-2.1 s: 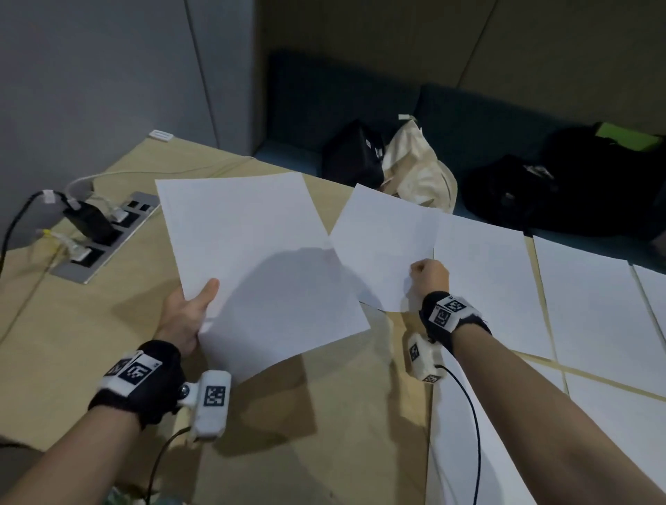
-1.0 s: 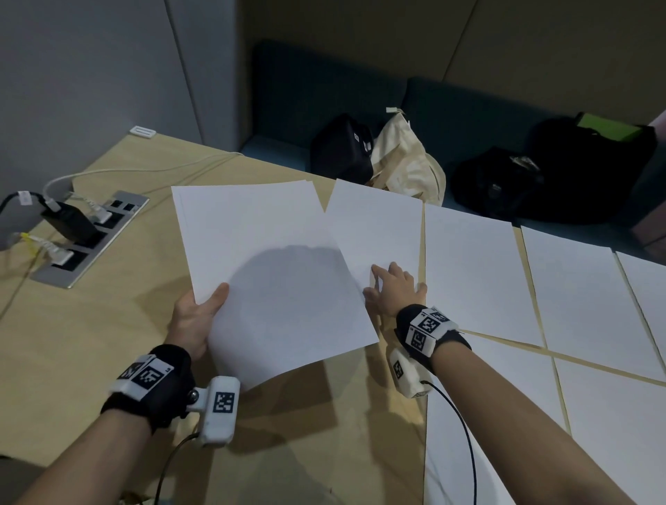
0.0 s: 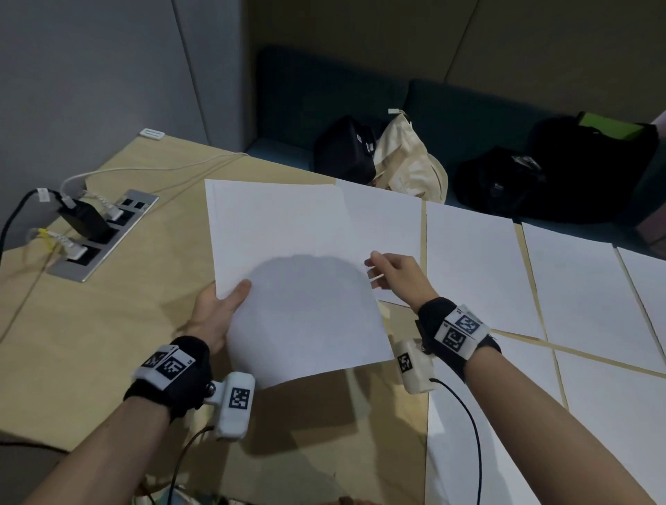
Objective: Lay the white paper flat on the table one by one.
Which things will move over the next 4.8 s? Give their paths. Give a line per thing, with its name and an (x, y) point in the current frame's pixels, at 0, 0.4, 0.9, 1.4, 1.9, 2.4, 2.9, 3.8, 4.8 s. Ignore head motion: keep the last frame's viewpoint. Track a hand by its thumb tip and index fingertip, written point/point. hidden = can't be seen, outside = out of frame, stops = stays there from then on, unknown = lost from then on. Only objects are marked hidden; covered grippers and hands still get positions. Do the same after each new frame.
white paper sheet: hidden (326, 292) (362, 345) (344, 408) (339, 406) (342, 410) (343, 393) (339, 395) (349, 409)
stack of white paper sheets: (293, 277) (305, 297) (238, 296) (148, 285) (209, 303) (234, 314) (226, 317) (214, 315) (277, 303)
left hand: (249, 281)/(247, 276) (269, 290)/(272, 292) (212, 327)/(207, 316) (115, 336)/(112, 322) (171, 338)/(167, 324) (194, 340)/(191, 330) (190, 341)/(188, 333) (180, 342)/(178, 335) (220, 308)/(223, 299)
right hand: (372, 254)/(365, 267) (382, 288)/(402, 298) (428, 359)/(437, 379) (412, 418)/(424, 421) (409, 414)/(425, 388) (378, 463)/(363, 406) (369, 453)/(366, 396) (365, 455)/(362, 395) (374, 334)/(375, 327)

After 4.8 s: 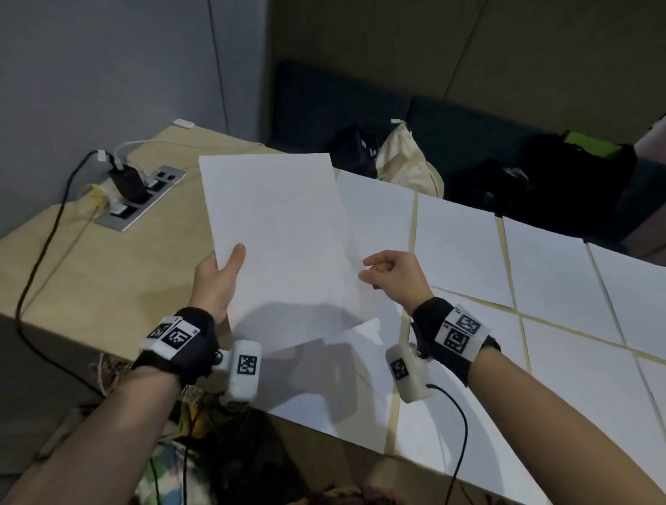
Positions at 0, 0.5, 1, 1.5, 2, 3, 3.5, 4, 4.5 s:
white paper sheet: hidden (264, 219) (273, 171) (273, 197) (275, 191) (270, 188) stops
stack of white paper sheets: (285, 248) (237, 228) (218, 258) (211, 321) (217, 309) (216, 306) (213, 306) (213, 305) (218, 306)
left hand: (240, 243)/(242, 242) (227, 227)/(222, 220) (178, 227)/(185, 229) (169, 285)/(161, 259) (208, 294)/(209, 256) stops
right hand: (362, 276)/(364, 269) (320, 245)/(330, 230) (325, 204)/(325, 205) (318, 211)/(307, 208) (306, 218)/(312, 209) (299, 231)/(284, 219) stops

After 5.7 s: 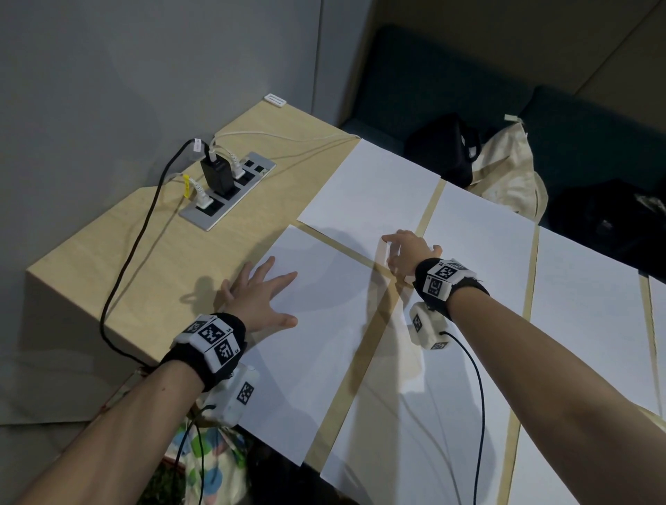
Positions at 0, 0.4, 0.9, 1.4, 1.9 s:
right hand: (400, 266)/(382, 243) (399, 262)/(382, 242) (399, 262)/(383, 242) (397, 261)/(381, 242) (400, 251)/(395, 234)

